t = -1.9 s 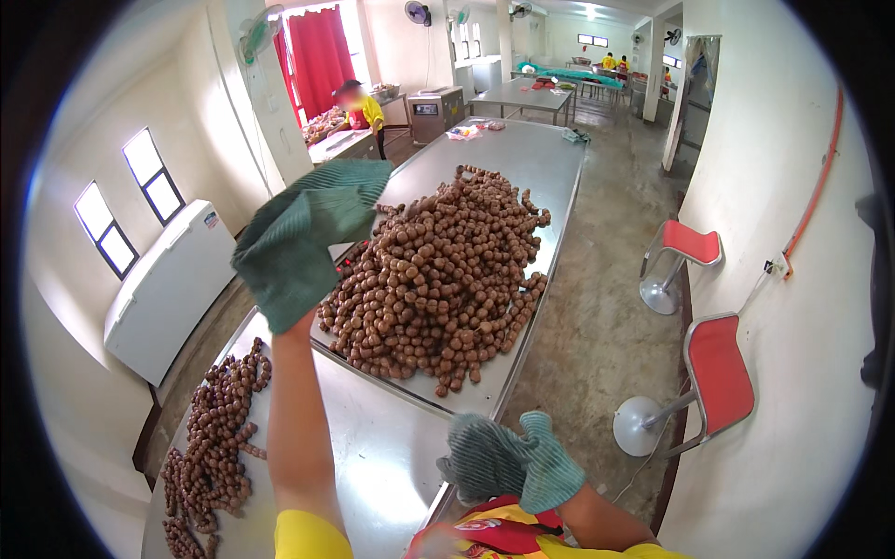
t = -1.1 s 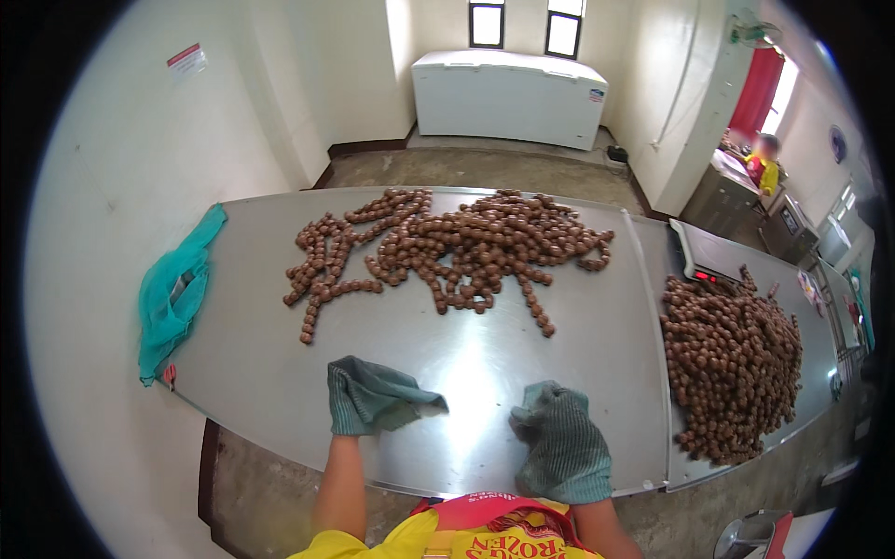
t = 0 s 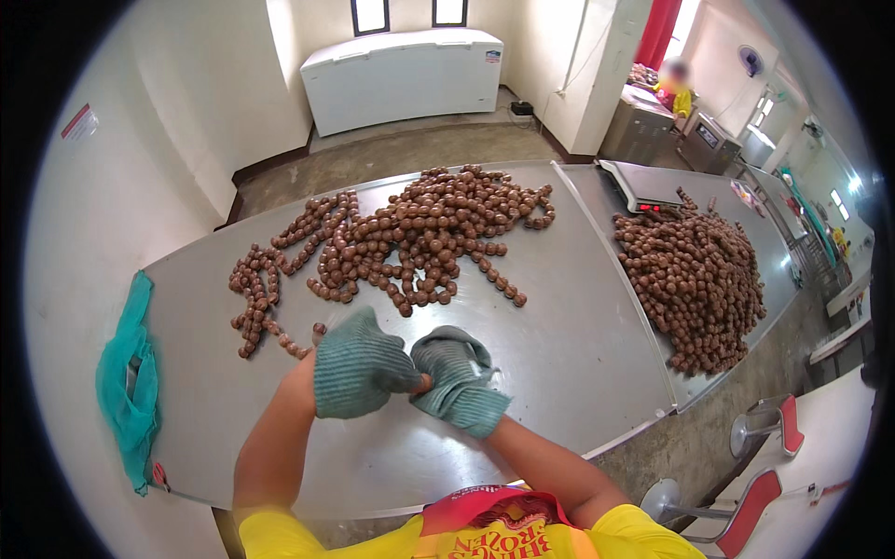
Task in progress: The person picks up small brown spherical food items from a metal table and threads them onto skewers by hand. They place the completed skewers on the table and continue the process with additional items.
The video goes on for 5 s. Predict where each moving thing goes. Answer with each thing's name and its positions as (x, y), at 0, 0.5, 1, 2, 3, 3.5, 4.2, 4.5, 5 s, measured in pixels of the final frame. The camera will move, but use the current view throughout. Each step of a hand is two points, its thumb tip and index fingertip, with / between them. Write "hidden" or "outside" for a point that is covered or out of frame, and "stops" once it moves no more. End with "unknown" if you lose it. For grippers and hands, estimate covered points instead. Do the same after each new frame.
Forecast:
string of brown sausage balls: (422, 382) (453, 414) (485, 414) (507, 435) (569, 453) (649, 452) (758, 245) hidden hidden
left hand: (379, 376)/(418, 380) (394, 410)/(412, 403) (450, 425)/(449, 416) (494, 404)/(486, 403) (462, 449)/(481, 437) (528, 459)/(550, 450) (729, 238)/(732, 211) (660, 233)/(675, 195) (460, 393)/(474, 382)
right hand: (414, 379)/(425, 380) (476, 432)/(475, 424) (487, 415)/(490, 424) (495, 411)/(494, 387) (532, 427)/(525, 442) (636, 447)/(622, 451) (716, 409)/(708, 387) (683, 403)/(694, 375) (703, 371)/(694, 341)

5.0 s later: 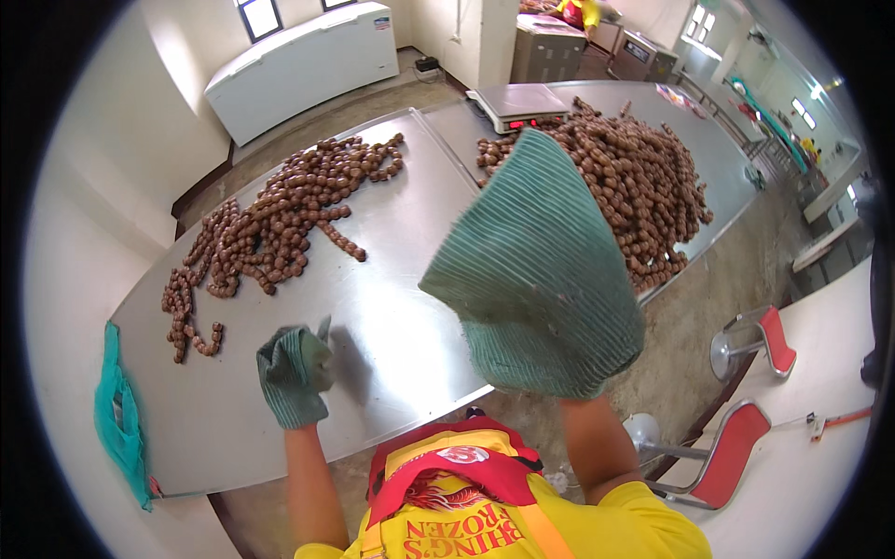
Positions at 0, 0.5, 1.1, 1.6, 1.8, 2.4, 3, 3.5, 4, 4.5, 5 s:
string of brown sausage balls: (204, 347) (204, 347) (244, 343) (235, 324) (250, 346) (272, 373) (336, 351) (334, 358) (332, 367) (357, 311) (350, 338)
left hand: (278, 348)/(296, 336) (231, 402)/(240, 383) (225, 343)/(223, 341) (219, 345)/(224, 339) (214, 358)/(220, 349) (258, 380)/(263, 363) (360, 377)/(359, 352) (352, 345)/(346, 322) (318, 392)/(333, 361) (282, 317)/(283, 287) (210, 303)/(241, 270)
right hand: (550, 298)/(544, 260) (404, 286)/(382, 273) (358, 321)/(338, 314) (302, 322)/(301, 318) (236, 343)/(240, 328) (269, 391)/(272, 381) (317, 355)/(328, 340) (329, 351)/(325, 325) (323, 337)/(322, 345) (362, 297)/(351, 311) (355, 320)/(350, 344)

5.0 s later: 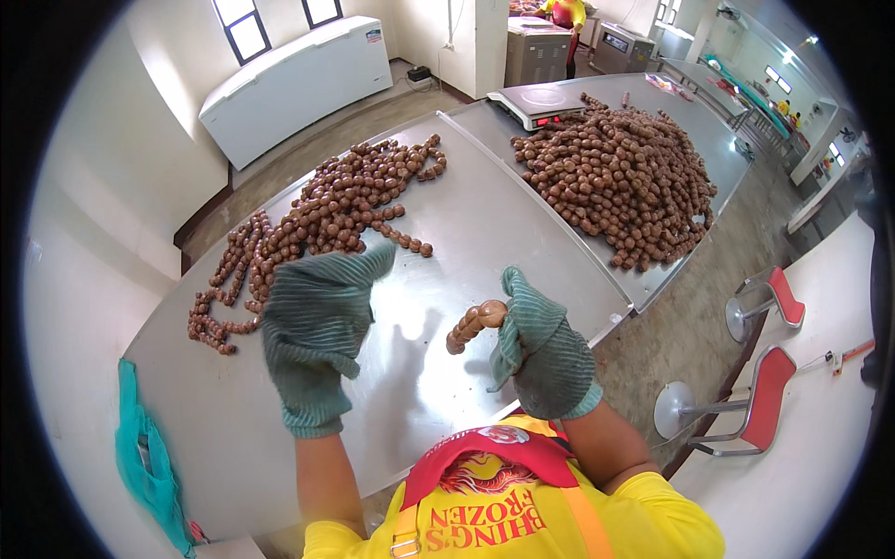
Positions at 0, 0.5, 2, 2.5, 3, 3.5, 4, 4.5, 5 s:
string of brown sausage balls: (475, 320) (472, 316) (454, 306) (512, 377) (539, 409) (640, 273) (701, 146) hidden hidden
left hand: (302, 304)/(331, 266) (379, 322)/(359, 290) (463, 398)/(461, 364) (469, 416)/(455, 381) (471, 420)/(468, 410) (597, 305)/(584, 302) (622, 131)/(619, 120) (350, 282)/(359, 263) (281, 400)/(287, 402)
right hand: (497, 294)/(489, 322) (493, 294)/(485, 308) (445, 311)/(441, 329) (450, 347)/(461, 373) (567, 405)/(557, 416) (602, 371)/(594, 385) (583, 377)/(570, 372) (536, 344)/(529, 375) (430, 388)/(426, 392)

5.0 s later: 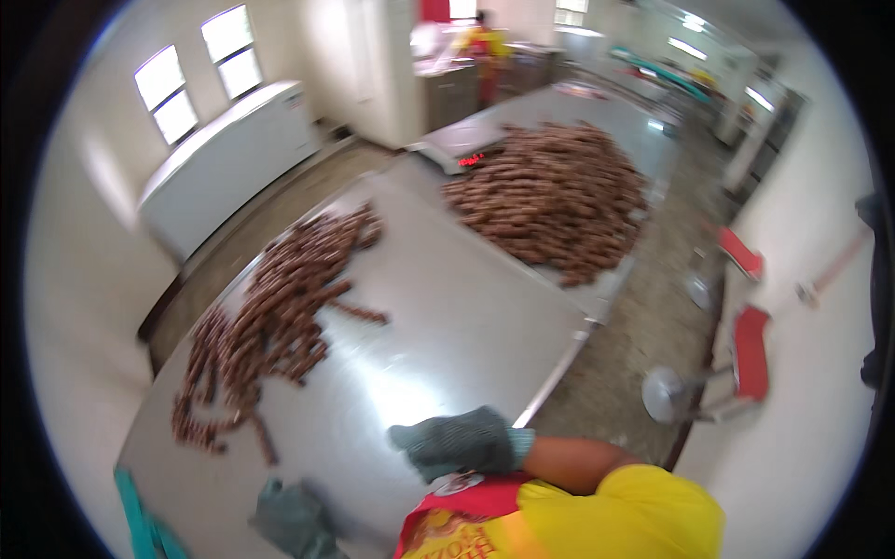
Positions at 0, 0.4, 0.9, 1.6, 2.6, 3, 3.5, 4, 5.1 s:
string of brown sausage balls: (264, 437) (264, 437) (258, 413) (409, 435) (398, 422) (412, 423) (431, 423) (452, 423) (470, 430)
left hand: (283, 490)/(288, 490) (248, 453)/(258, 454) (281, 410)/(289, 411) (372, 427)/(355, 410) (384, 416)/(382, 411) (458, 427)/(449, 414) (458, 409)/(446, 379) (466, 411)/(446, 378) (462, 422)/(456, 419)
right hand: (419, 451)/(416, 454) (438, 425)/(430, 436) (463, 369)/(438, 393) (388, 428)/(397, 449) (395, 410)/(402, 435) (428, 420)/(413, 388) (447, 399)/(432, 396) (440, 383)/(425, 382) (449, 398)/(461, 418)

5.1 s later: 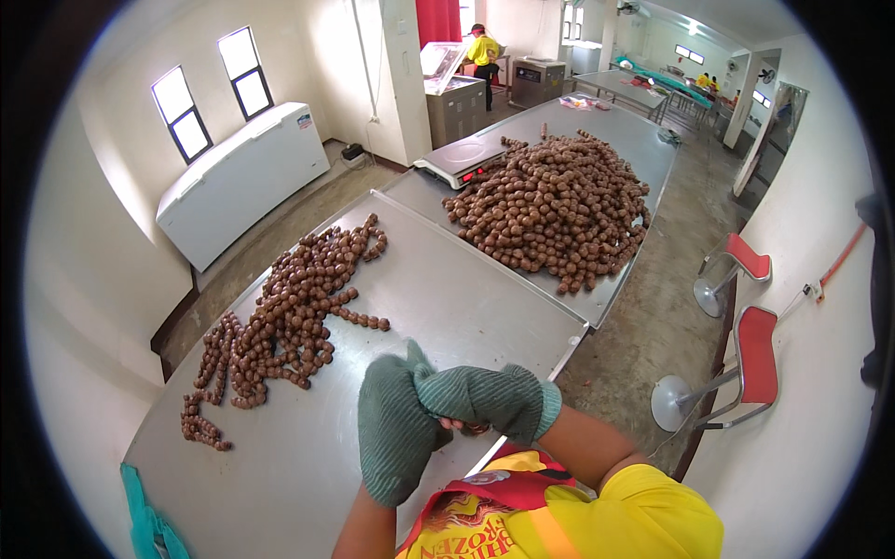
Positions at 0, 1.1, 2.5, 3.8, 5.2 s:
string of brown sausage balls: (207, 432) (207, 432) (207, 432) (314, 418) (468, 390)
left hand: (450, 416)/(445, 413) (548, 369)/(549, 358) (229, 464)/(245, 465) (275, 424)/(277, 407) (473, 418)/(470, 391)
right hand: (436, 392)/(449, 413) (632, 423)/(622, 428) (416, 407)/(398, 390) (332, 405)/(324, 386) (485, 389)/(479, 374)

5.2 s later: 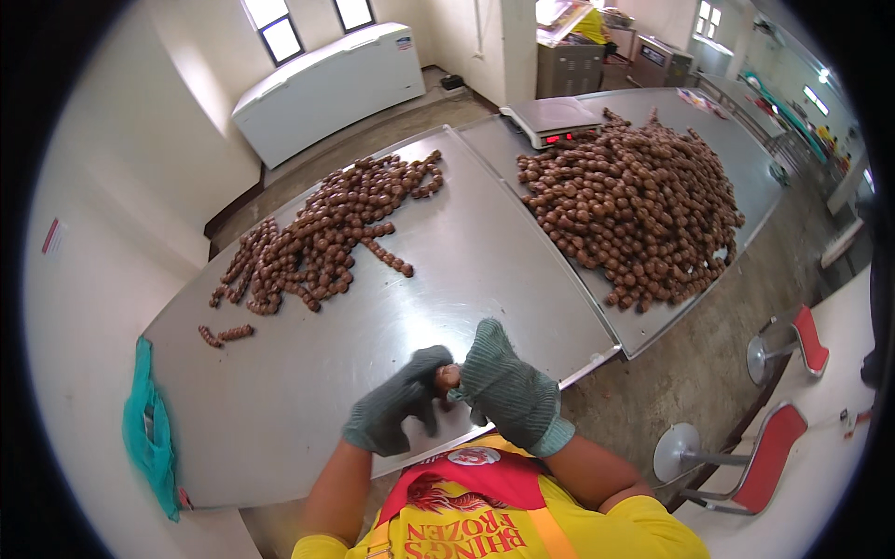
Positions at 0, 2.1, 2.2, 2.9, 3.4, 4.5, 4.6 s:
string of brown sausage balls: (447, 379) (480, 437) (487, 438) hidden hidden hidden hidden
left hand: (440, 410)/(451, 380) (401, 463)/(403, 455) (403, 461)/(405, 455) (601, 162)/(613, 141) (394, 308)/(403, 290) (237, 325)/(249, 329) (232, 324)/(244, 327)
right hand: (462, 386)/(463, 367) (505, 423)/(497, 417) (514, 423)/(505, 417) (582, 407)/(568, 400) (512, 420)/(503, 433) (417, 417)/(415, 398) (424, 406)/(412, 385)

